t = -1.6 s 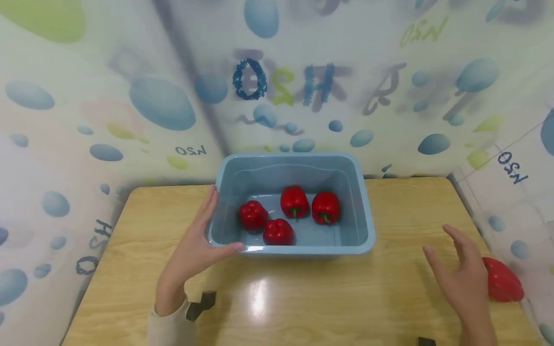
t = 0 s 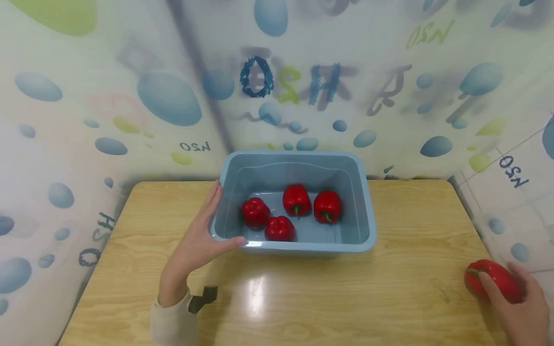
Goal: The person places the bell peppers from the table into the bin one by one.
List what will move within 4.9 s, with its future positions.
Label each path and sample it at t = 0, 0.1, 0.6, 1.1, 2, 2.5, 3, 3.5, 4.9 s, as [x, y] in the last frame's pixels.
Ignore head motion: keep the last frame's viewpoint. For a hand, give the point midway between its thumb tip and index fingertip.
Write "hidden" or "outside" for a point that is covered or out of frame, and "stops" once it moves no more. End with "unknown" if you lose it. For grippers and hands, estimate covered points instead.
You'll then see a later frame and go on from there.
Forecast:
large red bell pepper: [494, 281] [493, 280] [484, 275] [477, 266] [477, 251] [473, 246] [461, 241] [458, 238] [451, 236]
right hand: [497, 270] [496, 269] [475, 268] [469, 258] [468, 241] [464, 239] [451, 234] [448, 232] [441, 230]

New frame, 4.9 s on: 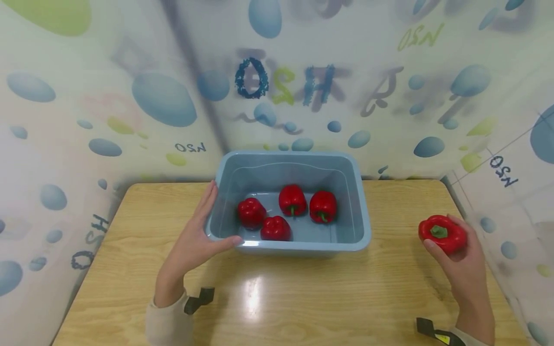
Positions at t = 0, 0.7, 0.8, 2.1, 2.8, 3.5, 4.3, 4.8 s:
large red bell pepper: [443, 235] [441, 233] [441, 233] [432, 225] [426, 224] [412, 223] [399, 225] [398, 225]
right hand: [434, 228] [432, 227] [432, 227] [423, 220] [418, 218] [403, 219] [389, 223] [389, 224]

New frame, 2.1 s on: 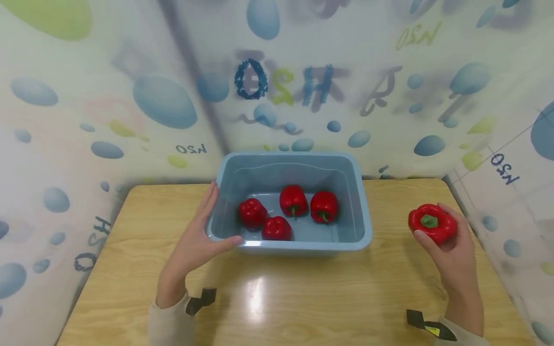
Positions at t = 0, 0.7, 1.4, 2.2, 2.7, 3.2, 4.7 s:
large red bell pepper: [433, 224] [427, 222] [412, 222] [399, 224] [398, 224] [392, 222] [389, 224]
right hand: [424, 218] [419, 217] [403, 218] [390, 221] [390, 223] [384, 221] [380, 223]

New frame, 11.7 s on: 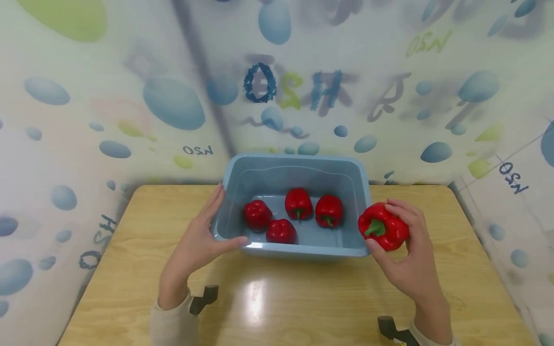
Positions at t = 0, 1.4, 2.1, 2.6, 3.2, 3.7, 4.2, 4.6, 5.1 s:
large red bell pepper: [383, 226] [377, 227] [376, 227] [377, 226] [374, 226] [372, 225] stops
right hand: [374, 227] [369, 226] [368, 226] [370, 225] [366, 226] [363, 227] stops

